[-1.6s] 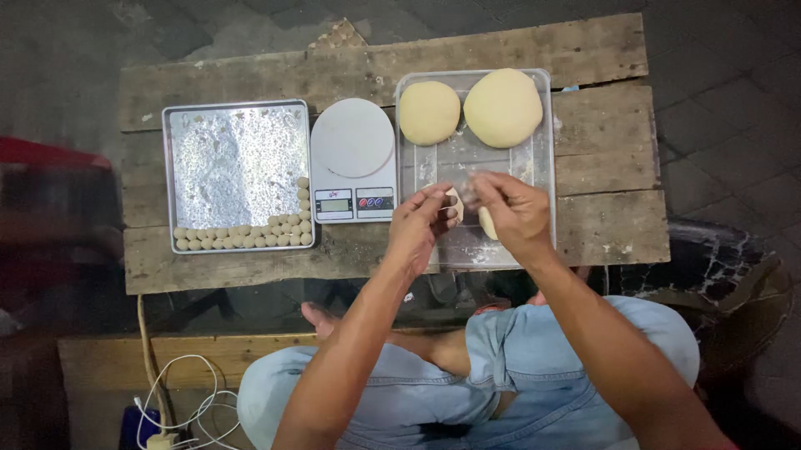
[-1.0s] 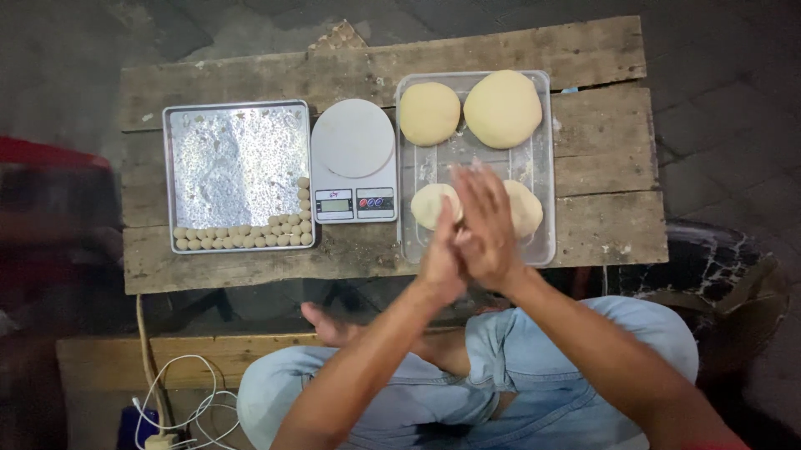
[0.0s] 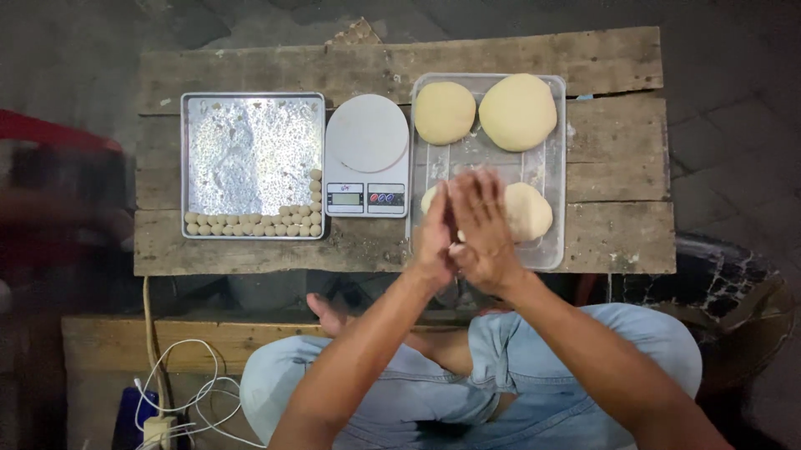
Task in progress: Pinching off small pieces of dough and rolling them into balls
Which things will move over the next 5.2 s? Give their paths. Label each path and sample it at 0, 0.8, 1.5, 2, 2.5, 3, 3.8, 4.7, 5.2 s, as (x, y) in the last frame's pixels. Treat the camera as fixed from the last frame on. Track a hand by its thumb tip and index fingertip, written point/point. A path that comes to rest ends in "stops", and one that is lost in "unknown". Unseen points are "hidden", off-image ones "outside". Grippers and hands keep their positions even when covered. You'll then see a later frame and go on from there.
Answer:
small dough ball: (461, 235) hidden hidden (479, 233) hidden hidden (310, 165) stops
left hand: (445, 180)/(477, 171) (448, 171)/(479, 154) (440, 182)/(472, 158) (502, 268)/(502, 236) (472, 216)/(473, 199) (301, 158)/(301, 144) (294, 173)/(299, 154) (442, 227)/(453, 192) (444, 220)/(452, 189)
right hand: (451, 253)/(453, 188) (436, 260)/(443, 195) (483, 217)/(496, 165) (470, 231)/(472, 175) (487, 207)/(495, 144) (475, 194)/(471, 159) (469, 190)/(467, 168) (465, 221)/(465, 204) (466, 216)/(464, 203)

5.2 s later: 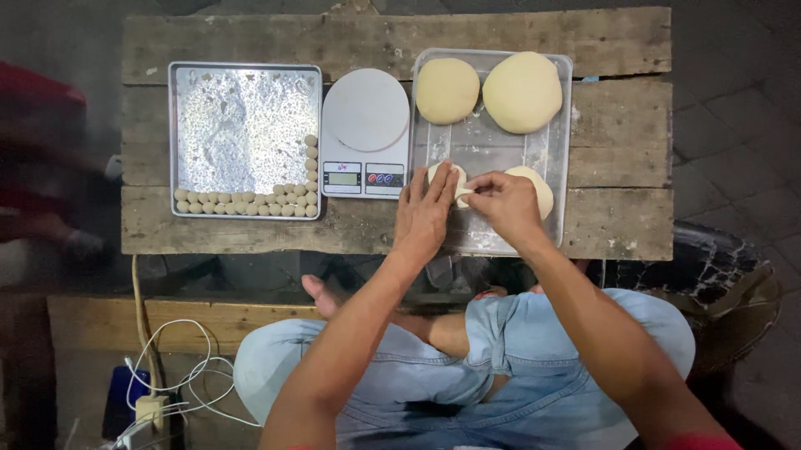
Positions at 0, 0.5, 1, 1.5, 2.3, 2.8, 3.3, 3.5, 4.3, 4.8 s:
small dough ball: (464, 193) (469, 189) (465, 187) (462, 198) (440, 158) (370, 122) (373, 124) (415, 140) (460, 176) (459, 175)
left hand: (446, 202)/(456, 170) (446, 208)/(463, 174) (441, 201)/(455, 179) (448, 198)/(459, 181) (443, 163)/(438, 158) (364, 127)/(361, 121) (366, 129)/(363, 125) (413, 147)/(409, 144) (450, 172)/(454, 167) (457, 180)/(460, 167)
right hand: (469, 199)/(468, 185) (467, 192)/(472, 177) (471, 197)/(463, 182) (460, 202)/(462, 191) (472, 185)/(472, 143) (469, 181)/(471, 151) (463, 181)/(462, 166) (458, 182)/(464, 161) (469, 181)/(467, 176) (464, 180)/(469, 167)

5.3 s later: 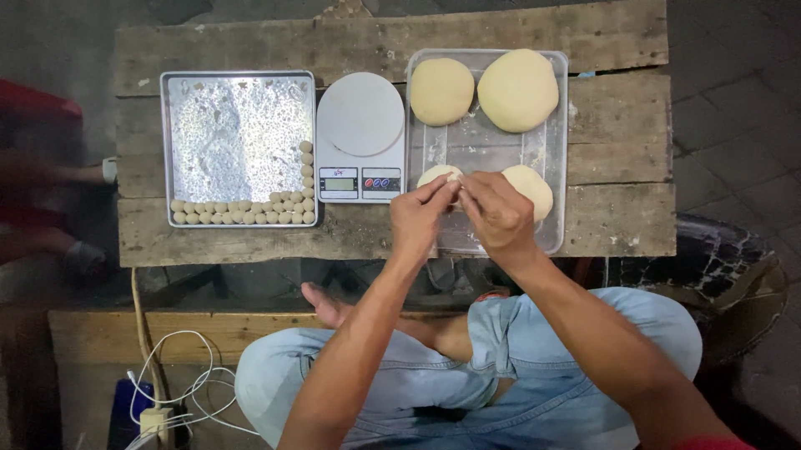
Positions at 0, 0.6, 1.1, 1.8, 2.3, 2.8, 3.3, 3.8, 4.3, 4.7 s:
small dough ball: (453, 179) (457, 176) (457, 182) hidden hidden hidden hidden (454, 237) hidden hidden
left hand: (456, 183)/(451, 175) (461, 182)/(453, 165) (452, 177)/(453, 174) (474, 208)/(483, 196) (444, 209)/(472, 210) (468, 197)/(490, 194) (423, 185)/(470, 171) (458, 195)/(483, 190) (473, 207)/(487, 176) (493, 252)/(496, 230)
right hand: (461, 189)/(459, 181) (464, 183)/(469, 171) (466, 187)/(470, 174) (461, 194)/(455, 160) (467, 240)/(473, 165) (457, 220)/(469, 162) (454, 241)/(453, 171) (446, 243)/(447, 173) (444, 239)/(451, 167) (454, 261)/(448, 185)

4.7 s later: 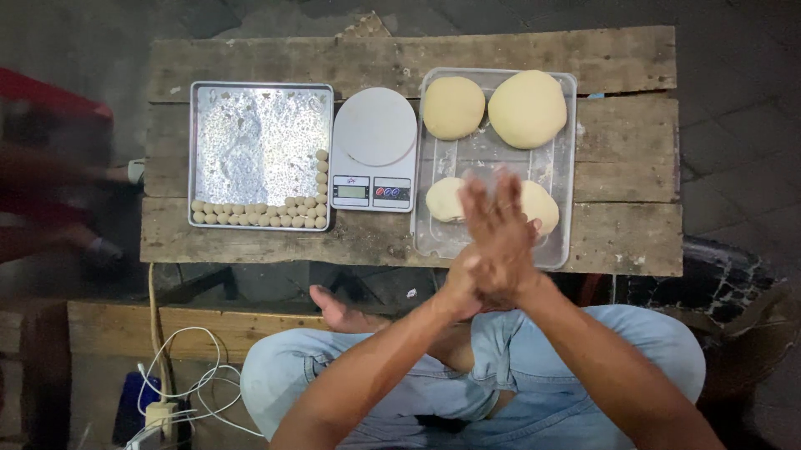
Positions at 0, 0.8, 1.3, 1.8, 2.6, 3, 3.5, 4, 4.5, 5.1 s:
left hand: (499, 262)/(502, 242) (451, 177)/(484, 177) (465, 234)/(467, 184) (384, 151)/(376, 139) (305, 148)/(310, 133) (357, 164)/(372, 164) (423, 397)/(474, 417) (455, 221)/(467, 190) (459, 215)/(469, 186) (470, 211)/(477, 195)
right hand: (460, 269)/(456, 195) (429, 282)/(428, 207) (435, 269)/(428, 201) (478, 208)/(484, 156) (470, 190)/(475, 158) (485, 184)/(483, 172) (463, 219)/(481, 190) (469, 212)/(474, 203) (478, 215)/(475, 206) (478, 201)/(483, 190)

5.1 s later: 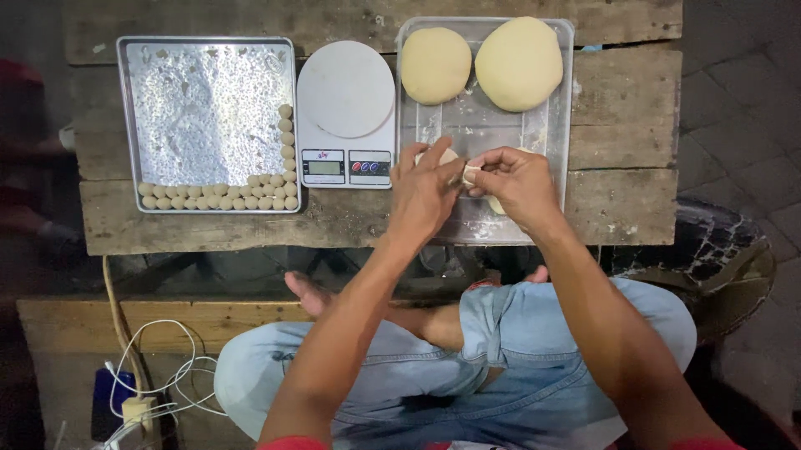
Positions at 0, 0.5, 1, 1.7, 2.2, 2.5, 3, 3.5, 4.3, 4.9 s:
small dough piece: (471, 175) (462, 198) (452, 148) (362, 116) (342, 105) (332, 101) stops
left hand: (458, 186)/(466, 168) (451, 180)/(457, 160) (464, 159)/(453, 132) (356, 116)/(350, 109) (341, 123)/(331, 98) (338, 125)/(331, 109) (397, 148)/(396, 133) (446, 176)/(460, 168) (463, 148)/(451, 131) (456, 159)/(458, 141)
right hand: (467, 175)/(472, 162) (463, 195)/(466, 181) (516, 143)/(484, 119) (467, 165)/(470, 137) (468, 165)/(469, 153) (460, 183)/(464, 163) (461, 184)/(459, 172) (467, 180)/(465, 168) (520, 142)/(489, 115) (491, 165)/(517, 102)

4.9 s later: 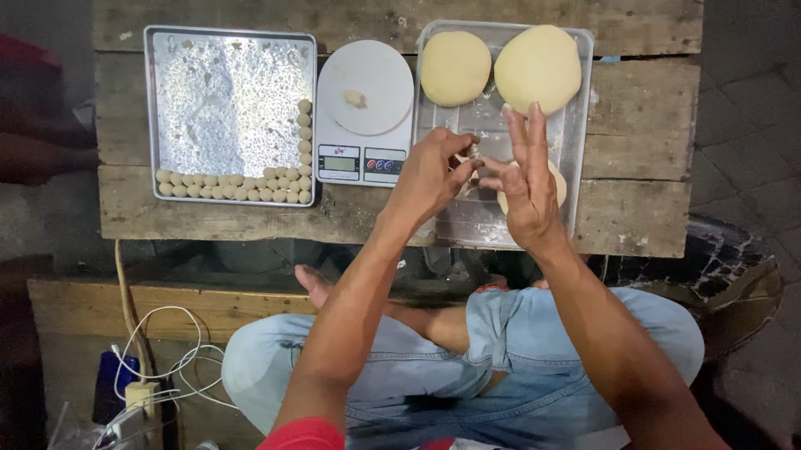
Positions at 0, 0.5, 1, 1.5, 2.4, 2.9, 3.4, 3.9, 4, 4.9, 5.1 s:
small dough piece: (354, 99) (354, 99) (357, 100) (467, 162) (461, 170) (461, 167) (465, 174) (463, 169) (459, 169) (478, 186) hidden
left hand: (473, 161)/(476, 143) (378, 110)/(371, 97) (361, 106)/(348, 90) (456, 155)/(461, 156) (456, 163)/(455, 171) (463, 172)/(460, 154) (458, 163)/(459, 165) (459, 163)/(466, 152) (462, 169)/(463, 153) (482, 191)/(500, 158) (491, 202)/(501, 188)
right hand: (511, 167)/(539, 107) (502, 167)/(508, 117) (484, 170)/(488, 126) (470, 174)/(477, 146) (468, 183)/(472, 163) (466, 180)/(468, 167) (471, 174)/(475, 161) (465, 181)/(467, 167) (463, 181)/(466, 164) (443, 276)/(454, 224) (482, 218)/(482, 137)

